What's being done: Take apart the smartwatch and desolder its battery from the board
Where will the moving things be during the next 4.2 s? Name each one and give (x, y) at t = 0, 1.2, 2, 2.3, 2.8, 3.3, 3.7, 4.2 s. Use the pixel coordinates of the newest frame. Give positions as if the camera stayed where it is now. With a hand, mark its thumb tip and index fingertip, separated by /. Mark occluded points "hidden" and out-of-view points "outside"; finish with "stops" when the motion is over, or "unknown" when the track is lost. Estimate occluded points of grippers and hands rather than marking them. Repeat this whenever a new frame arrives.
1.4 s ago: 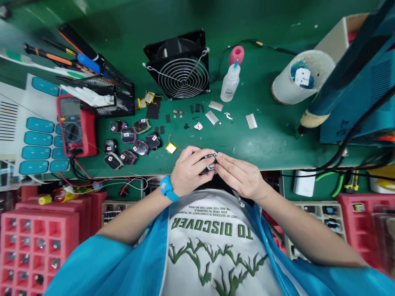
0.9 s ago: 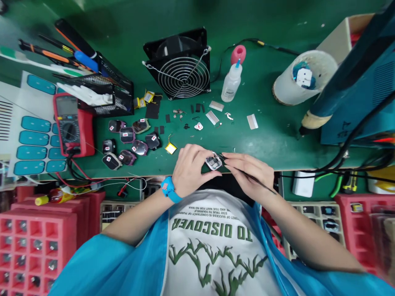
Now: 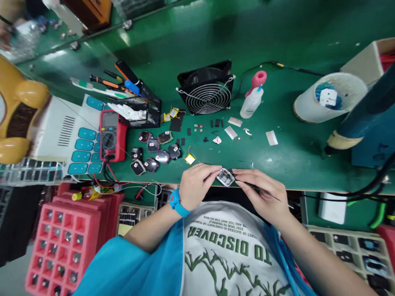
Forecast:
open smartwatch case: (225, 177) (227, 172) (227, 172) (226, 172) (226, 172) (225, 172) (224, 172) (230, 163)
black tweezers: (253, 183) (277, 164) (274, 136) (269, 134) (270, 139) (286, 151) (267, 183) (274, 185)
small smartwatch circuit board: (225, 177) (227, 172) (227, 172) (226, 172) (226, 172) (225, 172) (224, 172) (230, 163)
left hand: (219, 171)/(223, 170) (225, 177)/(232, 158) (221, 174)/(231, 162) (220, 174)/(230, 163) (221, 174)/(229, 163) (221, 175)/(230, 164) (216, 175)/(216, 163) (230, 172)/(236, 152)
right hand: (240, 184)/(234, 182) (250, 159)/(248, 160) (250, 129)/(250, 132) (247, 129)/(250, 133) (248, 130)/(250, 131) (257, 146)/(255, 146) (245, 180)/(240, 178) (250, 182)/(245, 181)

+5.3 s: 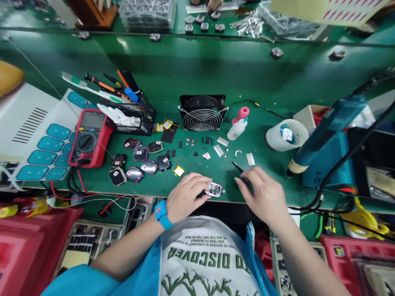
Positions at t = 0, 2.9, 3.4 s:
open smartwatch case: (214, 189) (223, 212) (217, 190)
black tweezers: (243, 174) (256, 184) (256, 184)
pry tool with a pale wooden handle: hidden (109, 125) (256, 190)
small smartwatch circuit board: (214, 189) (223, 212) (217, 190)
left hand: (209, 193)/(211, 191) (70, 129)/(91, 131) (208, 191)/(208, 187)

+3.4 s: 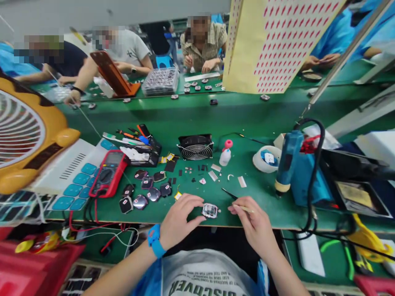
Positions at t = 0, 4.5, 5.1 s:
open smartwatch case: (210, 210) hidden (218, 211)
small smartwatch circuit board: (210, 210) hidden (218, 211)

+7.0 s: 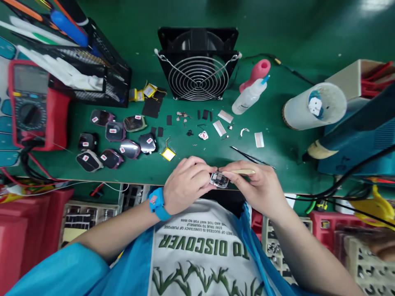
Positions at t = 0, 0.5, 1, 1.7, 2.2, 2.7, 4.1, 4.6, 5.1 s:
open smartwatch case: (219, 180) (219, 180) (220, 179) (226, 180) (232, 181) (230, 182) (228, 182) (228, 182) (221, 181)
black tweezers: (250, 157) (250, 157) (250, 157) (250, 157) (250, 154) (260, 131) (320, 170) (308, 156) (266, 181)
pry tool with a pale wooden handle: (238, 172) (234, 167) (234, 159) (226, 158) (240, 153) stops
small smartwatch circuit board: (219, 180) (219, 180) (220, 179) (226, 180) (232, 181) (230, 182) (228, 182) (228, 182) (222, 181)
left hand: (218, 185)/(205, 188) (218, 185)/(205, 188) (217, 184)/(205, 188) (213, 185)/(216, 175) (222, 186)/(229, 178) (220, 181)/(228, 178) (241, 150)/(237, 147) (234, 163)/(235, 163) (219, 186)/(214, 187)
right hand: (225, 172)/(222, 177) (223, 168)/(222, 178) (224, 163)/(227, 173) (228, 158)/(230, 169) (266, 158)/(265, 161) (265, 140)/(262, 141) (304, 168)/(300, 169) (297, 151)/(281, 153) (238, 181)/(233, 182)

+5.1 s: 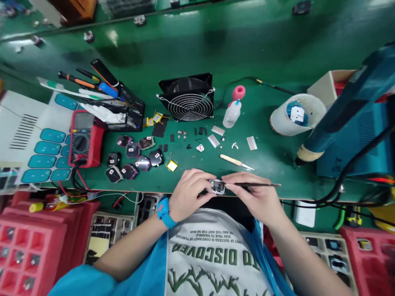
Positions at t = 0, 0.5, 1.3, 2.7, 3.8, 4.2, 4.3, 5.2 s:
black tweezers: (253, 184) (242, 178) (267, 174) (295, 160) (251, 148) (248, 150) stops
small smartwatch circuit board: (217, 187) (215, 186) (215, 184) (208, 184) (190, 176) stops
left hand: (216, 192)/(211, 192) (215, 192)/(207, 194) (215, 189)/(215, 187) (211, 189)/(207, 188) (186, 177)/(190, 177) stops
right hand: (228, 186)/(224, 186) (220, 179)/(217, 184) (242, 174)/(237, 175) (276, 182)/(274, 195) (250, 153)/(255, 160) (248, 144)/(245, 142) (248, 142)/(245, 140) (242, 152)/(247, 156)

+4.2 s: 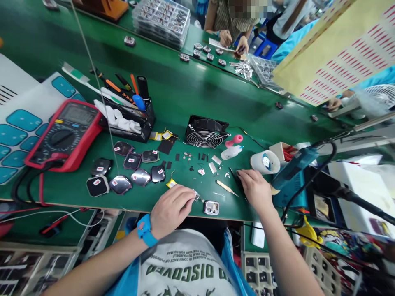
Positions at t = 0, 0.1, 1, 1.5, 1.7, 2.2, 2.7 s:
black tweezers: (236, 179) (236, 180) (237, 180) (241, 179) (244, 180) stops
left hand: (192, 197)/(197, 199) (192, 197)/(197, 199) (193, 197)/(199, 199) (192, 196)/(198, 197) (195, 199)/(203, 196) (203, 198)/(206, 192) (198, 197)/(199, 198)
right hand: (240, 175)/(236, 173) (240, 174)/(236, 172) (238, 181)/(239, 185) (241, 187)/(240, 189) (232, 197)/(231, 197) (233, 199)/(231, 204) (225, 211)/(226, 204)

